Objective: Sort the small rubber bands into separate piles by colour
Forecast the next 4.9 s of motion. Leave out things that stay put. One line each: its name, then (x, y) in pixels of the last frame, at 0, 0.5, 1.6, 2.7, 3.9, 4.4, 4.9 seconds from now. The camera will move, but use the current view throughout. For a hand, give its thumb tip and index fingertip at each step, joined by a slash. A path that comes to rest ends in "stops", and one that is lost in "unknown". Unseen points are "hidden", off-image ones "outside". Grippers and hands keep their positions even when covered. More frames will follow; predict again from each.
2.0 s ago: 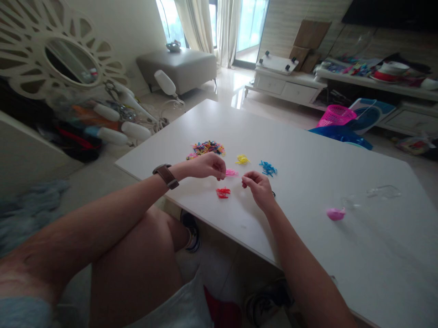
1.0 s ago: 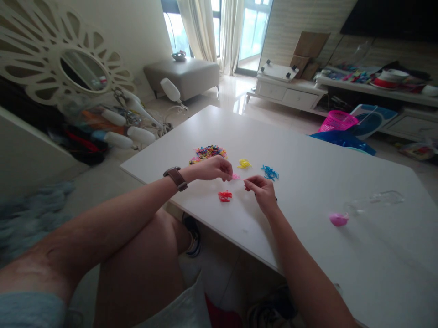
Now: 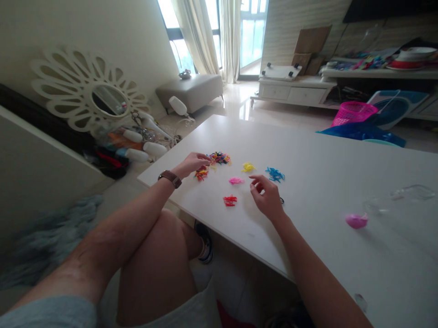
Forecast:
left hand: (215, 164)/(213, 163) (207, 177)/(204, 174) (206, 168)/(201, 168) (215, 171)/(216, 167) (247, 187)/(249, 179) (246, 185)/(249, 177) (240, 183)/(240, 174)
right hand: (252, 184)/(249, 178) (253, 186)/(248, 181) (251, 188)/(246, 189) (249, 190)/(245, 191) (245, 185)/(246, 186) (250, 182)/(251, 184) (256, 179)/(259, 181)

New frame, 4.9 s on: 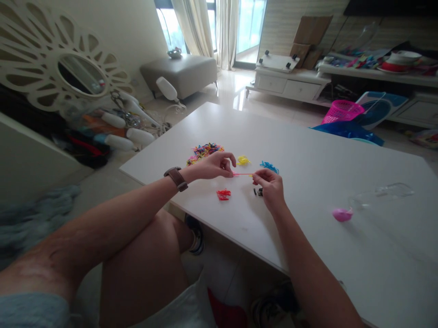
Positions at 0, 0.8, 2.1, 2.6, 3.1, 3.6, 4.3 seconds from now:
red rubber band: (243, 174) (242, 177) (233, 183) (224, 191) hidden hidden hidden
yellow rubber band: (253, 177) (241, 177) hidden (242, 182) (237, 183) (238, 180) (231, 169)
left hand: (235, 179)/(234, 169) (241, 180)/(243, 170) (231, 187)/(236, 176) (221, 191)/(222, 188) (236, 184)/(235, 185) (236, 181)/(236, 182) (234, 169)/(231, 170)
right hand: (251, 175)/(254, 177) (242, 180)/(242, 178) (236, 184)/(237, 185) (240, 180)/(245, 182) (237, 182)/(240, 184) (240, 180)/(242, 181) (247, 177)/(251, 177)

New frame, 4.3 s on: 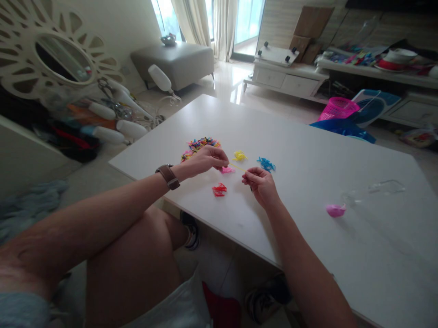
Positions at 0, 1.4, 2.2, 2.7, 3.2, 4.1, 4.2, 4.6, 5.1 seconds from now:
left hand: (230, 165)/(227, 166) (237, 157)/(230, 154) (197, 154)/(197, 151) (193, 158)/(195, 152) (195, 153)/(192, 151) (198, 152)/(195, 149) (199, 152)/(195, 149) (220, 152)/(217, 151) (249, 168)/(249, 167)

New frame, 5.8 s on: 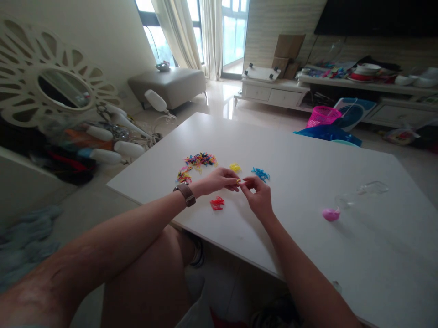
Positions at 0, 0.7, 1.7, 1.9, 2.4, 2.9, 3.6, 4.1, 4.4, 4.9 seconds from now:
yellow rubber band: (239, 182) (241, 180) (238, 181) (240, 181) (239, 180) (240, 182) (228, 167) hidden hidden hidden
left hand: (243, 181)/(240, 183) (243, 177)/(238, 180) (242, 181)/(236, 184) (243, 181)/(235, 185) (241, 182)/(234, 184) (239, 179)/(235, 183) (229, 161)/(229, 168) (246, 177)/(240, 180) (251, 180)/(245, 184) (250, 180)/(243, 185)
right hand: (240, 184)/(242, 182) (242, 182)/(243, 183) (241, 182)/(243, 185) (241, 182)/(243, 185) (242, 183)/(244, 185) (244, 182)/(247, 184) (248, 178)/(250, 180) stops

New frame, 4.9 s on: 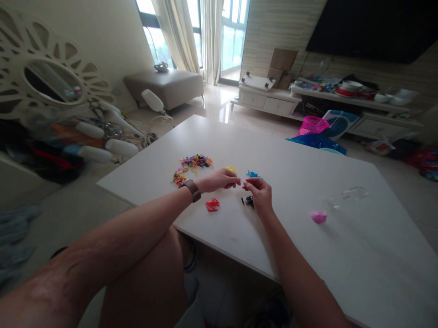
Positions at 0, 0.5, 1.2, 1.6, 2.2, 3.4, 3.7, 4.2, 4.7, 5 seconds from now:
pink rubber band: (242, 184) (240, 183) (224, 178) (216, 181) hidden hidden hidden hidden hidden hidden
left hand: (245, 183)/(238, 188) (242, 182)/(236, 187) (228, 180)/(224, 182) (215, 183)/(215, 183) (236, 180)/(238, 186) (237, 188)/(235, 189) (238, 188)/(235, 188) (238, 189)/(235, 190) (230, 190)/(228, 190) (229, 190)/(226, 189)
right hand: (244, 181)/(246, 182) (245, 183)/(249, 180) (255, 178)/(256, 179) (250, 180)/(250, 182) (230, 193)/(227, 187) (240, 183)/(243, 187) (252, 178)/(254, 181) (241, 182)/(241, 183) (241, 183)/(244, 188) (241, 184)/(244, 187)

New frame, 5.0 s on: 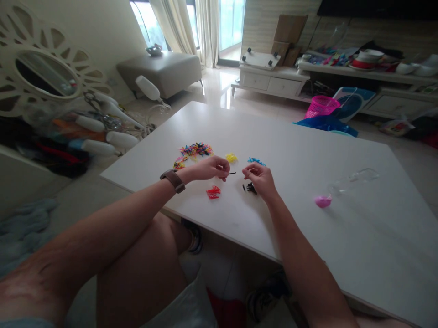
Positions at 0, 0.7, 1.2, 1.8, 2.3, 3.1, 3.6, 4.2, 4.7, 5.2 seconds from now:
black rubber band: (233, 173) (246, 170) (253, 183) hidden hidden hidden hidden hidden hidden hidden
left hand: (229, 177)/(226, 176) (232, 171)/(233, 169) (180, 154)/(181, 153) (182, 162)/(182, 160) (183, 163)/(182, 163) (185, 159)/(181, 159) (184, 155)/(180, 155) (191, 160)/(187, 162) (197, 163)/(192, 161) (213, 149)/(208, 150)
right hand: (241, 170)/(245, 173) (247, 170)/(248, 171) (256, 181)/(255, 186) (257, 173)/(254, 174) (255, 172)/(252, 174) (253, 173)/(250, 174) (253, 174)/(250, 175) (254, 172)/(251, 173) (260, 170)/(265, 157) (266, 161)/(256, 143)

